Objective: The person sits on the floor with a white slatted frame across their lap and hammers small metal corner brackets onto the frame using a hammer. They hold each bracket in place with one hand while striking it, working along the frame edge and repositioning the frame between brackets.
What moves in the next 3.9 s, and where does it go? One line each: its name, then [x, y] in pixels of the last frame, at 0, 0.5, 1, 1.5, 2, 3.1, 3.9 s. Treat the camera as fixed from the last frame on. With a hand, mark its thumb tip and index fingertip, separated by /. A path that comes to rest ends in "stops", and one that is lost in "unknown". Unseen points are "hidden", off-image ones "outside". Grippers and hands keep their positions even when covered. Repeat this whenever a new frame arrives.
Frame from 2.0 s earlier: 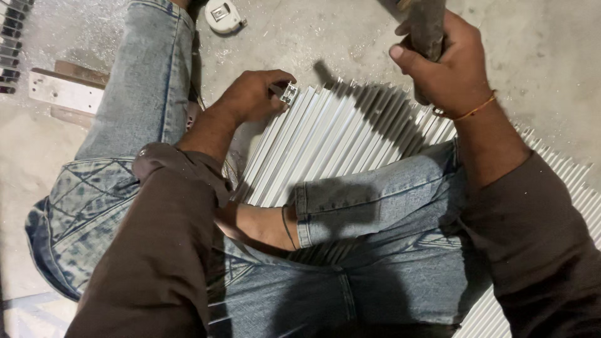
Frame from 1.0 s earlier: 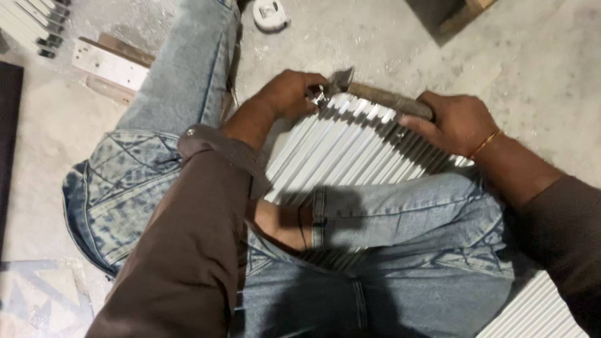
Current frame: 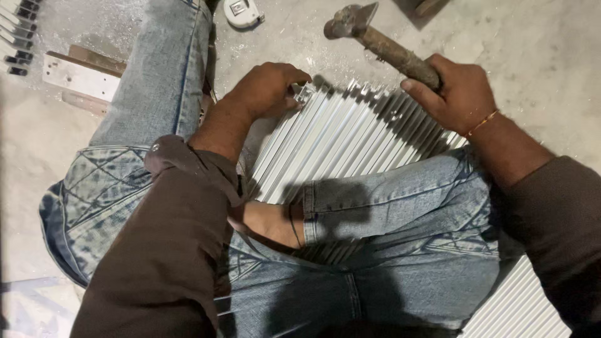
hammer with wooden handle: [396, 56] [391, 55] [393, 51] [392, 51] [382, 86] [413, 51] [404, 50]
small metal bracket: [304, 93] [315, 88] [314, 89] [311, 89] [311, 92] [328, 82] [330, 93]
left hand: [295, 105]/[307, 81] [307, 101]/[320, 70] [308, 105]/[315, 76] [306, 105]/[315, 76] [307, 104]/[314, 81] [319, 96]/[333, 65] [325, 108]/[334, 80]
right hand: [404, 88]/[425, 82] [402, 85]/[422, 75] [401, 85]/[419, 73] [403, 83]/[422, 73] [396, 111]/[418, 97] [413, 81]/[434, 79] [408, 83]/[429, 73]

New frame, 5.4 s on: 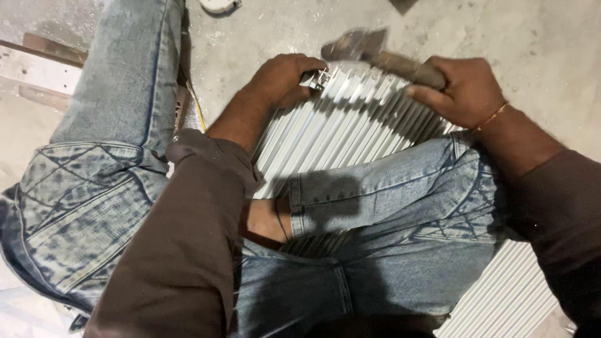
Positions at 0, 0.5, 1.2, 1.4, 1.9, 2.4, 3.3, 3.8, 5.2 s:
hammer with wooden handle: [402, 67] [389, 76] [407, 49] [407, 44] [458, 23] [433, 31] [404, 82] [413, 69] [423, 54]
small metal bracket: [318, 80] [315, 80] [319, 79] [321, 77] [334, 76] [330, 77] [329, 75] [330, 75] [341, 81]
left hand: [311, 94]/[325, 65] [310, 96]/[322, 68] [312, 95]/[324, 67] [313, 90]/[323, 61] [329, 92]/[337, 62] [324, 92]/[337, 62] [326, 92]/[337, 63] [326, 89]/[332, 67] [331, 96]/[343, 66]
right hand: [407, 91]/[426, 85] [399, 99]/[422, 89] [410, 80]/[434, 73] [412, 74]/[436, 72] [445, 50]/[454, 58] [425, 57]/[447, 63] [419, 103]/[438, 91] [421, 95]/[439, 78] [424, 84]/[448, 75]

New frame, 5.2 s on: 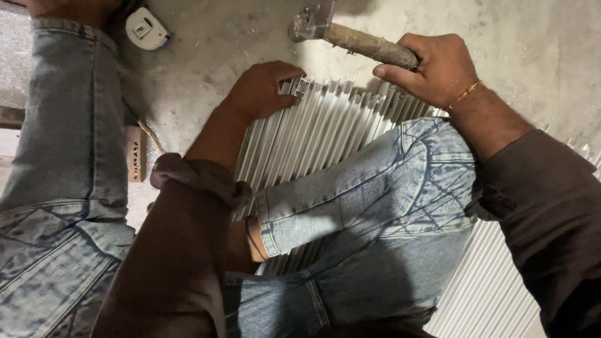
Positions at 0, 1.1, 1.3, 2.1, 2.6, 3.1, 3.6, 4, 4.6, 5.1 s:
hammer with wooden handle: [371, 47] [378, 69] [380, 72] [385, 68] [390, 56] [384, 56] [379, 57] [378, 59] [387, 78] [377, 77]
small metal bracket: [300, 87] [306, 87] [307, 87] [305, 86] [312, 79] [316, 85] [316, 88] [315, 88] [317, 90] [312, 87]
left hand: [294, 104]/[299, 73] [298, 102]/[306, 73] [301, 101]/[308, 71] [301, 102]/[307, 73] [307, 95]/[311, 61] [310, 102]/[312, 71] [310, 103]/[314, 73] [309, 104]/[314, 76] [310, 102]/[318, 71] [314, 103]/[319, 76]
right hand: [378, 76]/[400, 62] [395, 91]/[405, 76] [397, 94]/[407, 78] [393, 91]/[402, 74] [396, 80]/[402, 68] [390, 77]/[403, 66] [388, 78]/[402, 67] [386, 79]/[402, 70] [403, 98]/[408, 78] [400, 97]/[409, 83]

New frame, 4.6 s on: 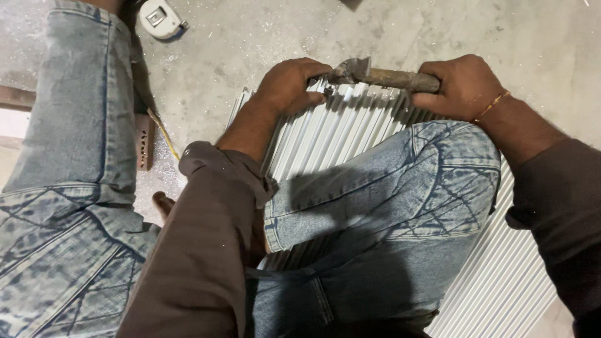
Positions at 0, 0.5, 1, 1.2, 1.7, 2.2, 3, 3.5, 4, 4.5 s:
hammer with wooden handle: [401, 80] [388, 78] [429, 60] [442, 49] [436, 53] [430, 59] [421, 74] [479, 70] [488, 79] [488, 79]
small metal bracket: [326, 88] [320, 85] [328, 86] [340, 71] [346, 85] stops
left hand: [320, 101]/[330, 70] [323, 102]/[330, 74] [326, 100]/[330, 68] [337, 92]/[343, 56] [337, 101]/[342, 74] [334, 101]/[341, 71] [335, 104]/[343, 75] [324, 107]/[333, 55] unknown
right hand: [415, 101]/[422, 81] [412, 99]/[423, 86] [424, 85]/[445, 82] [426, 79]/[439, 72] [422, 80]/[436, 72] [418, 85]/[430, 77] [430, 101]/[440, 83] [476, 90]/[489, 63] [456, 251]/[490, 233] [404, 299]/[429, 290]

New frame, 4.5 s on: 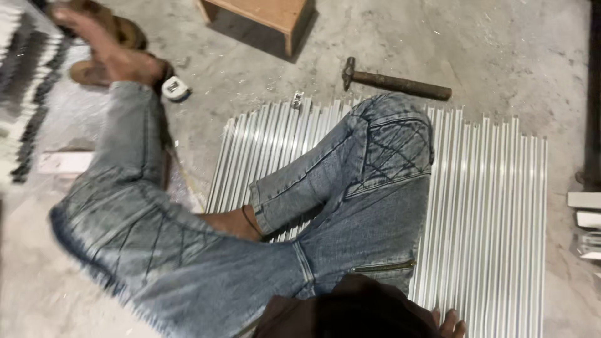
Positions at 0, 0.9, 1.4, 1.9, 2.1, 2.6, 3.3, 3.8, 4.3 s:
hammer with wooden handle: [394, 84] [394, 84] [394, 84] [394, 84] [393, 84] [389, 87] [394, 51] [415, 45] [406, 48]
small metal bracket: [297, 100] [297, 100] [297, 100] [297, 100] [297, 100] [296, 116] [296, 114] [307, 107] [307, 110]
left hand: [112, 30]/[40, 11] outside outside outside [256, 119]/[270, 88] [285, 128]/[300, 100] [292, 121]/[293, 102] [308, 118]/[307, 98] [304, 121]/[307, 100]
right hand: [421, 308]/[441, 290] [410, 305]/[433, 292] [427, 307]/[440, 298] [491, 129]/[501, 119] [416, 104]/[420, 84] [412, 109]/[417, 101] [422, 89]/[428, 89] [431, 78]/[425, 82] [420, 82]/[416, 86]

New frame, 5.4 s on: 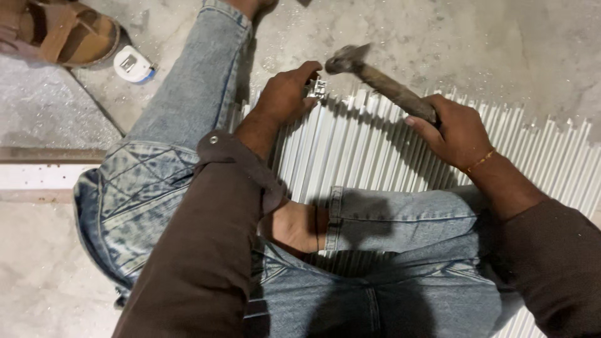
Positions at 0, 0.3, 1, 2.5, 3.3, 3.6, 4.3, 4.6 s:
hammer with wooden handle: [390, 89] [382, 93] [377, 96] [408, 71] [388, 112] [393, 116] [440, 67] [426, 72]
small metal bracket: [318, 89] [320, 87] [320, 87] [324, 102] [324, 104] [324, 103] [330, 89] [336, 102]
left hand: [315, 102]/[319, 66] [317, 102]/[322, 68] [317, 100]/[323, 67] [319, 118]/[326, 88] [320, 116]/[327, 81] [321, 116]/[327, 82] [333, 104]/[336, 74] [332, 117]/[339, 88]
right hand: [406, 121]/[422, 110] [400, 126]/[418, 119] [398, 127]/[414, 118] [411, 111]/[425, 106] [401, 138]/[421, 129] [398, 140]/[416, 133] [429, 106]/[440, 107] [421, 111]/[434, 112]

